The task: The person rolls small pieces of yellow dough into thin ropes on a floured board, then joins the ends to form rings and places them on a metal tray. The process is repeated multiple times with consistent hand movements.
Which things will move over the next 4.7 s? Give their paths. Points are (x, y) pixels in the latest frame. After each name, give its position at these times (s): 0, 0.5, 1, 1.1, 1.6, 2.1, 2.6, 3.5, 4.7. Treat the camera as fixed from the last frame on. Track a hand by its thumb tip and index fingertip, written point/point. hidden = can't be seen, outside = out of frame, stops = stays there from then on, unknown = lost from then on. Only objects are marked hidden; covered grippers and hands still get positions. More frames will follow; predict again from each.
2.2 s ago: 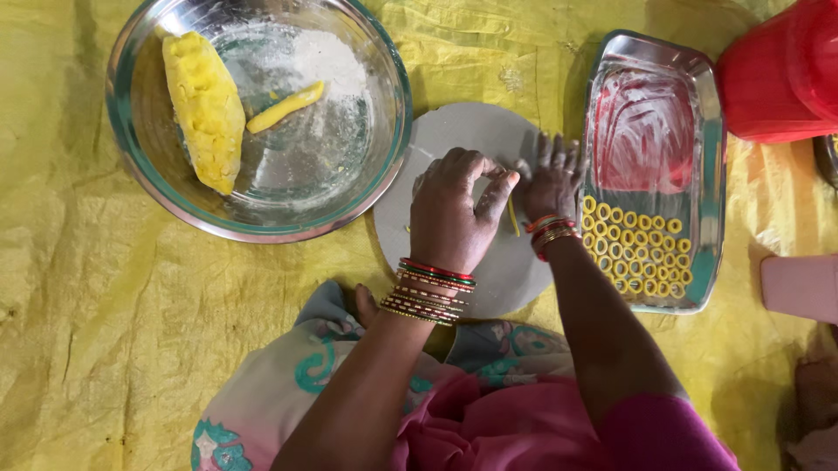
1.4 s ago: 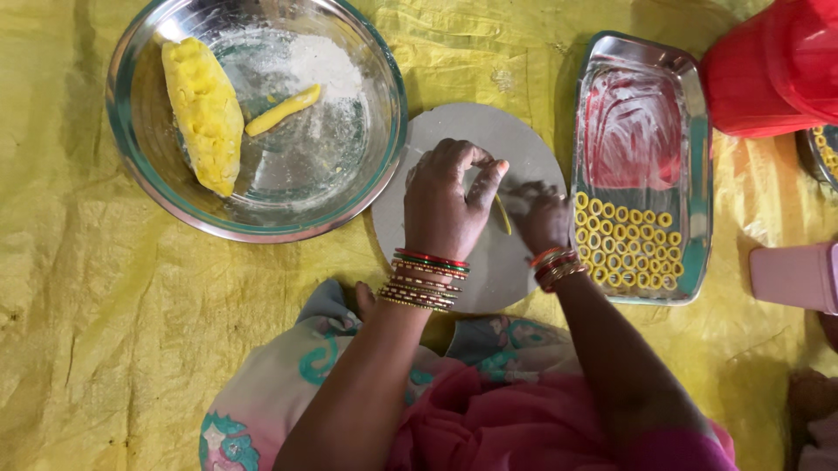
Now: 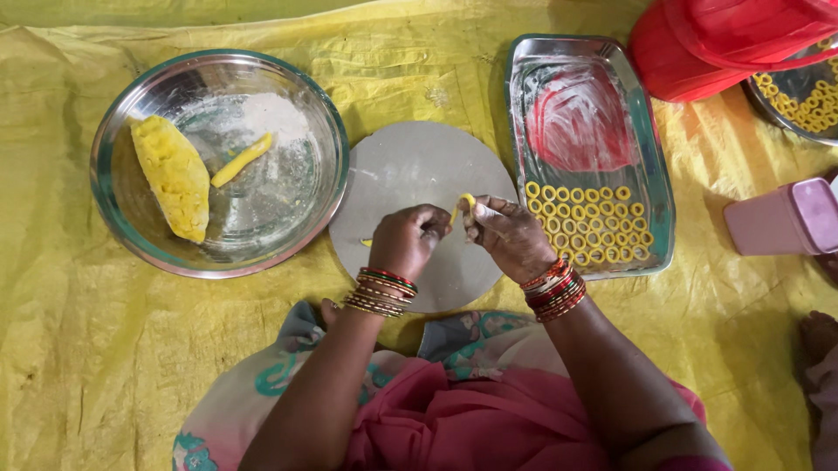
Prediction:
thin yellow dough rope / ring: (465, 201) (452, 214) (458, 239) (457, 239) (461, 236) (466, 222) stops
right hand: (478, 210)/(464, 206) (460, 231)/(456, 217) (466, 247)/(455, 239) (469, 240)/(455, 235) (469, 246)/(460, 239) (476, 216)/(467, 207) (470, 226)/(472, 216) (473, 230)/(469, 217) (488, 216)/(470, 223)

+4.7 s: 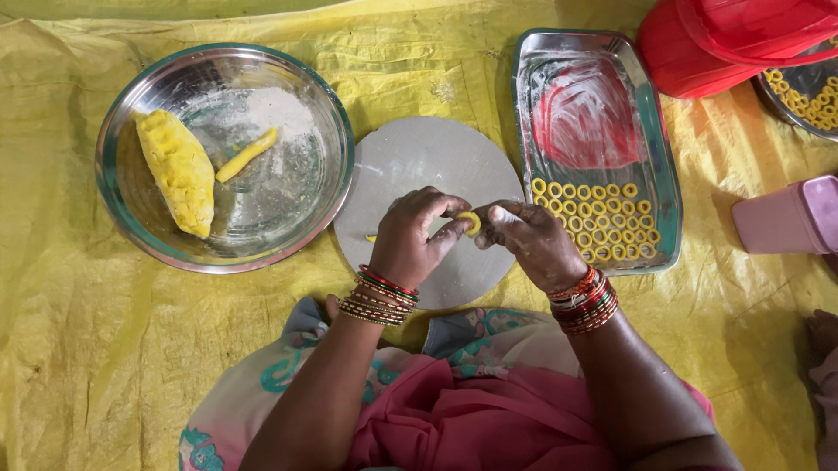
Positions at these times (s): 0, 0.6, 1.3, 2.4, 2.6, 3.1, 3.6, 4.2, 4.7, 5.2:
thin yellow dough rope / ring: (469, 222) (476, 232) (469, 222) (474, 229) (480, 223) (480, 235) stops
left hand: (467, 223)/(462, 209) (474, 233)/(473, 219) (471, 229)/(473, 205) (473, 230)/(479, 206) (470, 225)/(476, 210) (472, 230)/(479, 221) (473, 225)/(477, 217) (473, 239)/(476, 220) stops
right hand: (494, 213)/(476, 219) (503, 206)/(478, 218) (481, 229)/(473, 225) (487, 227)/(476, 225) (491, 231)/(482, 222) (492, 230)/(481, 226) (493, 226)/(480, 221) (513, 213)/(491, 217) (498, 216)/(483, 225) (492, 224)/(479, 225)

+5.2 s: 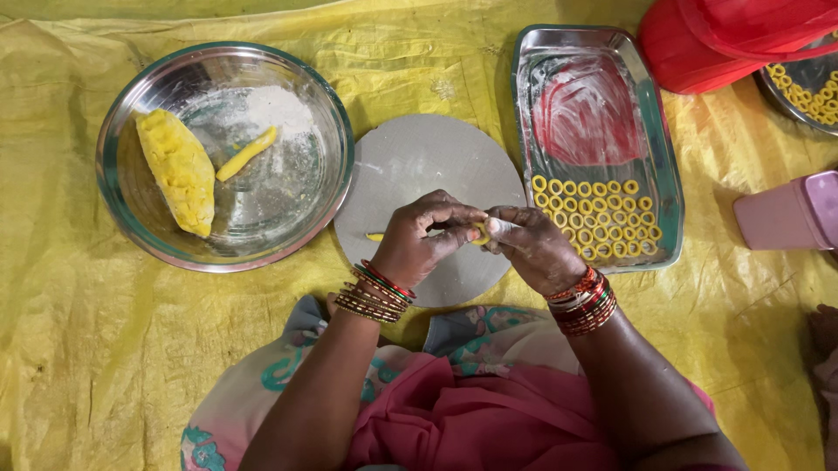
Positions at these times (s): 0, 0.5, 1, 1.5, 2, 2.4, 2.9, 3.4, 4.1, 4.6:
thin yellow dough rope / ring: (481, 234) (476, 234) (476, 223) (478, 227) (477, 227) (477, 222) (477, 231) (475, 230) (522, 186) (650, 188)
left hand: (473, 237)/(482, 217) (471, 230)/(472, 218) (464, 215)/(473, 201) (468, 229)/(473, 205) (473, 232)/(476, 209) (468, 223)/(469, 210) (468, 232)/(478, 213) (457, 225)/(460, 217) (433, 220)/(435, 205) (427, 228)/(423, 218)
right hand: (492, 221)/(479, 223) (496, 212)/(481, 226) (488, 226)/(483, 222) (487, 226)/(479, 224) (488, 224)/(484, 228) (485, 230)/(479, 224) (489, 224)/(476, 221) (478, 227)/(467, 228) (523, 200)/(512, 197) (657, 207)/(652, 198)

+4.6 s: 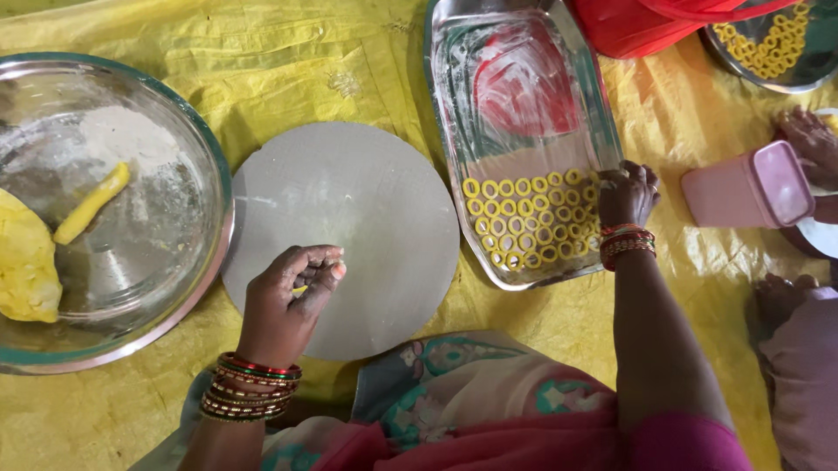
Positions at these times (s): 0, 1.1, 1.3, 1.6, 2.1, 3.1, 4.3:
left hand: (339, 270)/(335, 256) (332, 279)/(315, 271) (335, 271)/(314, 267) (326, 254)/(310, 253) (330, 240)/(314, 218) (332, 249)/(322, 227) (327, 246)/(321, 224)
right hand: (604, 183)/(599, 172) (625, 168)/(628, 158) (608, 152)/(613, 140) (476, 183)/(473, 173) (378, 294)/(382, 235) (376, 287)/(366, 238) (360, 279)/(362, 213)

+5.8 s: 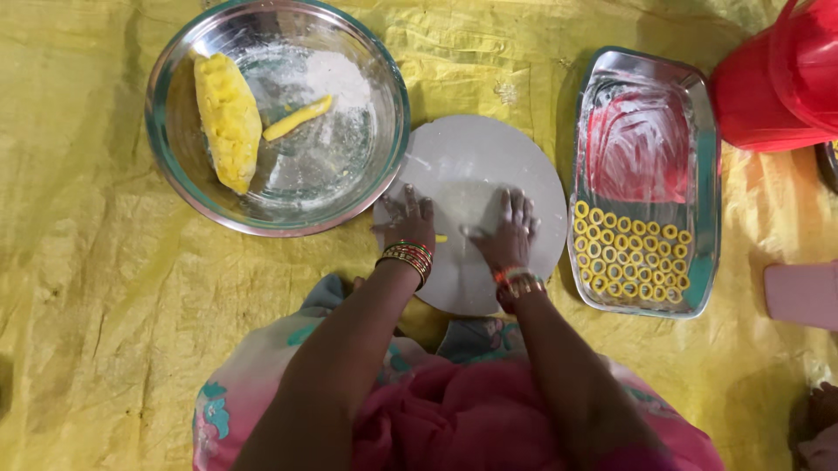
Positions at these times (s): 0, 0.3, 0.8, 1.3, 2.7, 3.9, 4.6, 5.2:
left hand: (430, 232)/(425, 199) (434, 217)/(427, 188) (438, 223)/(427, 191) (431, 227)/(426, 202) (430, 227)/(426, 203) (513, 243)/(501, 193) (494, 261)/(466, 208) (437, 198)/(440, 198)
right hand: (456, 225)/(514, 180) (470, 194)/(532, 163) (486, 205)/(549, 178) (455, 313)/(446, 259) (473, 266)/(482, 219) (527, 213)/(533, 187) (518, 210)/(521, 194) (504, 210)/(499, 192)

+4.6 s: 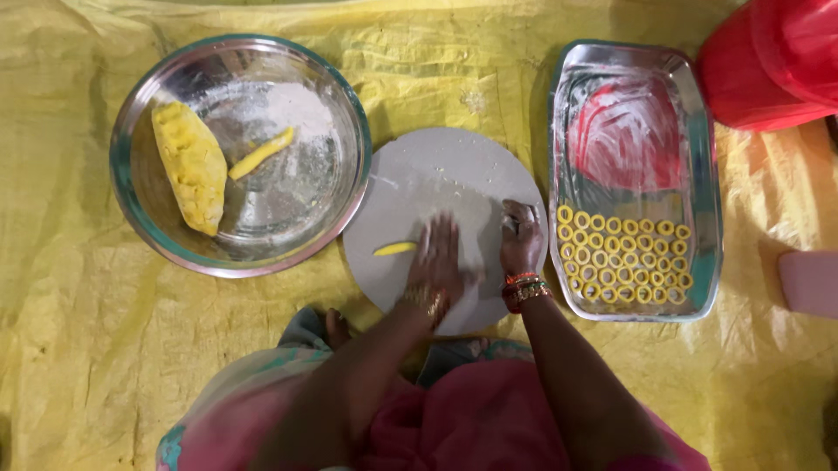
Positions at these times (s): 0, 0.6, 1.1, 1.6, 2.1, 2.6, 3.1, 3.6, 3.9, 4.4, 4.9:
short tapered yellow dough piece: (395, 247) (395, 247) (395, 247) (395, 247) (395, 247) (395, 247) (395, 247) (389, 199) (384, 190) (389, 188) (398, 212)
left hand: (485, 273)/(451, 220) (420, 214)/(423, 213) (435, 224)/(420, 189) (433, 242)/(424, 189) (441, 239)/(424, 192) (432, 211)/(424, 185) (418, 252)/(417, 216) (406, 215)/(398, 201) (402, 212)/(393, 201) (408, 214)/(400, 205) (418, 230)/(409, 222)
right hand: (505, 217)/(506, 201) (491, 219)/(484, 200) (448, 244)/(483, 191) (434, 228)/(504, 183) (448, 233)/(515, 188) (452, 219)/(517, 176) (500, 250)/(471, 237) (444, 354)/(422, 302) (433, 224)/(440, 177) (450, 179)/(472, 145) (446, 147)/(482, 133)

